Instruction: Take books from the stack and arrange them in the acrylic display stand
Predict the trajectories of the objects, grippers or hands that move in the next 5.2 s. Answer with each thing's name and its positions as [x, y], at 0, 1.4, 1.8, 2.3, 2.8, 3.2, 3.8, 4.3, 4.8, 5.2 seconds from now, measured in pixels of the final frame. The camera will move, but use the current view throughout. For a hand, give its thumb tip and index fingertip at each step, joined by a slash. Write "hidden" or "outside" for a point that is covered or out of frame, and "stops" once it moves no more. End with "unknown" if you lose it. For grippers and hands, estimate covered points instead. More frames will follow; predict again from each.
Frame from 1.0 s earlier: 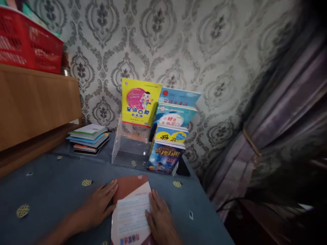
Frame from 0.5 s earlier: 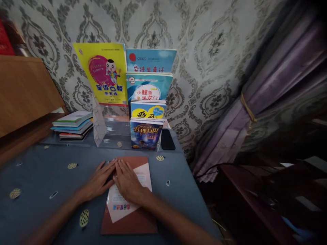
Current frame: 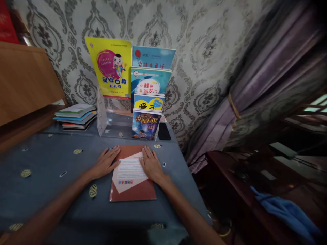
picture puzzle book with orange-bordered white cover: [132, 171] [109, 223] [102, 171] [107, 175] [103, 173] stops
left hand: [119, 161]/[121, 149] [83, 204]/[100, 189] [85, 172]/[92, 167] [99, 168]/[102, 165] [104, 153]/[110, 149] [105, 153]/[111, 148] [118, 165]/[123, 153] [122, 209]/[136, 185] [122, 193]/[137, 183] [119, 193]/[136, 196]
right hand: [140, 158]/[142, 149] [137, 239]/[122, 225] [126, 177]/[127, 167] [131, 160]/[132, 159] [107, 162]/[104, 147] [131, 155]/[130, 147] [131, 152]/[131, 146] [129, 151]/[131, 146] [132, 152]/[130, 146] [131, 155]/[130, 146]

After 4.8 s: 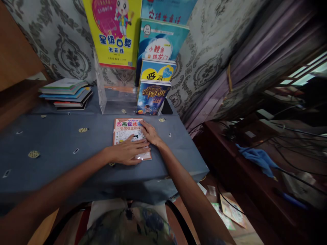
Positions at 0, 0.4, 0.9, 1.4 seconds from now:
left hand: [140, 160]/[151, 151] [137, 161]/[153, 161] [120, 143]/[124, 135] [120, 144]/[123, 135]
right hand: [141, 127]/[138, 122] [140, 129]/[137, 122] [137, 132]/[134, 126] [118, 174]/[123, 150]

